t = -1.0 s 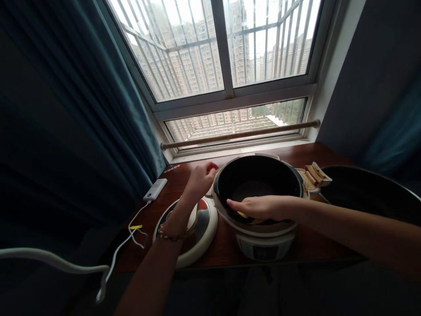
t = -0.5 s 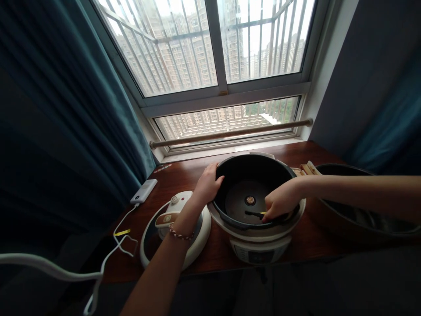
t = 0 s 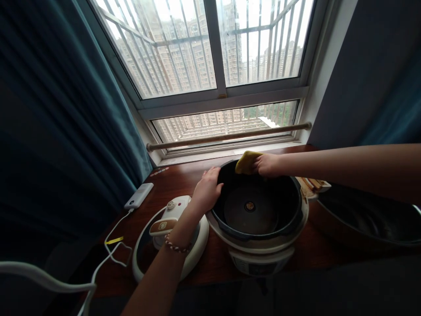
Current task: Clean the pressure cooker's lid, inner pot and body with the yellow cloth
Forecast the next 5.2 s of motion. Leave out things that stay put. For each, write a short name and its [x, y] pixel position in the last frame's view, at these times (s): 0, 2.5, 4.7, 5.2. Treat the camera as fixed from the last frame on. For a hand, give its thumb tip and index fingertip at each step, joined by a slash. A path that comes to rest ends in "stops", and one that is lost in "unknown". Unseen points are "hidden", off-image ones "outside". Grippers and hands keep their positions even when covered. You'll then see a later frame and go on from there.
yellow cloth: [247, 162] [248, 192] [256, 210] [255, 165]
left hand: [222, 183]/[223, 169] [254, 178]/[248, 185] [219, 151]/[218, 152] [219, 153]/[218, 153]
right hand: [256, 169]/[255, 173] [271, 230]/[271, 238] [254, 226]/[249, 221] [264, 180]/[262, 186]

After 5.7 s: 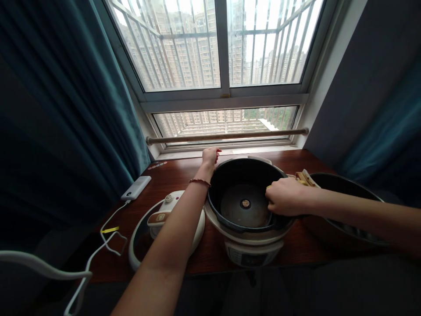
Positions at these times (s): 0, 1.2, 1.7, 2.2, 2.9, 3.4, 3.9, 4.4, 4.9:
yellow cloth: [270, 211] [217, 183] [207, 174] [211, 204] [252, 224] [280, 190] [254, 137] [257, 161] [262, 222]
left hand: [220, 151]/[220, 151] [218, 191]/[225, 187] [208, 181]/[211, 174] [210, 216]/[209, 199] [244, 249]/[252, 230] [245, 235]/[254, 219] [246, 234]/[255, 221] [246, 232]/[253, 218] [247, 236]/[253, 219]

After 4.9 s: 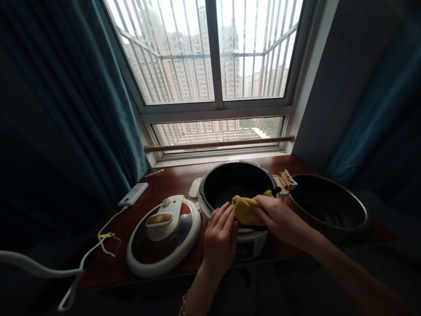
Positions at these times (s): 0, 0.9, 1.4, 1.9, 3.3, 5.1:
yellow cloth: [247, 211] [234, 222] [259, 219] [211, 186] [230, 218] [257, 173]
left hand: [234, 223]/[240, 208] [224, 250]/[226, 229] [242, 232]/[250, 221] [202, 187]/[203, 181] [227, 213]/[234, 213] unknown
right hand: [256, 202]/[255, 206] [239, 233]/[230, 225] [289, 255]/[282, 233] [305, 281]/[296, 268] [218, 219]/[224, 207] [271, 177]/[262, 173]

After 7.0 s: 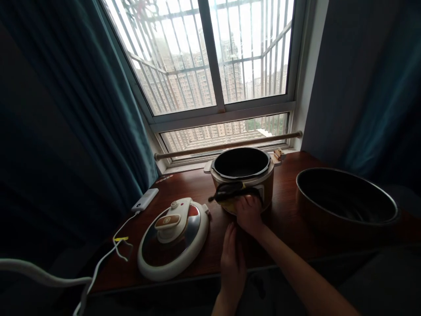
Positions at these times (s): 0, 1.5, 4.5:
yellow cloth: [234, 196] [254, 209] [226, 191]
left hand: [238, 246]/[235, 227] [252, 227]/[251, 214] [237, 202]/[224, 192]
right hand: [238, 205]/[234, 204] [277, 208]/[277, 206] [273, 212]/[273, 211]

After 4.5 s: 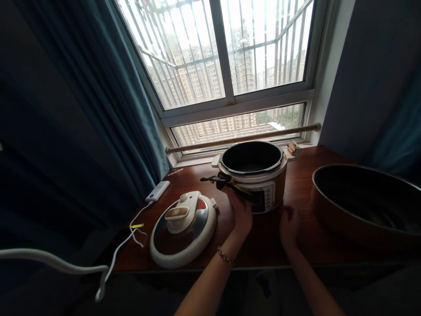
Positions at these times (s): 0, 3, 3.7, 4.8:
yellow cloth: [234, 186] [288, 181] [233, 188] [245, 171]
left hand: [245, 199]/[232, 187] [238, 204]/[230, 191] [232, 206]/[222, 195] [230, 206]/[222, 195]
right hand: [285, 211]/[284, 209] [289, 187]/[280, 182] [232, 197]/[223, 188] [244, 168]/[250, 174]

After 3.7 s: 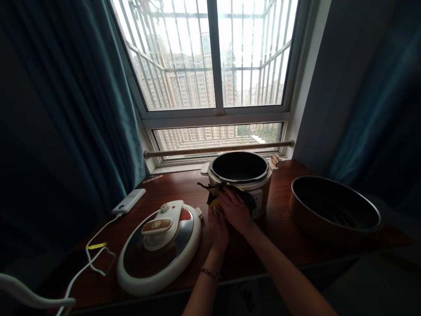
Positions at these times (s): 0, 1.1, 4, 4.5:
yellow cloth: [225, 196] [237, 179] hidden [372, 105]
dark inner pot: [334, 212] [334, 212] hidden [353, 126]
left hand: [221, 215]/[211, 204] [219, 215]/[212, 204] [304, 191]/[308, 187] [256, 109]/[279, 104]
right hand: [223, 205]/[215, 196] [236, 176]/[241, 182] unknown

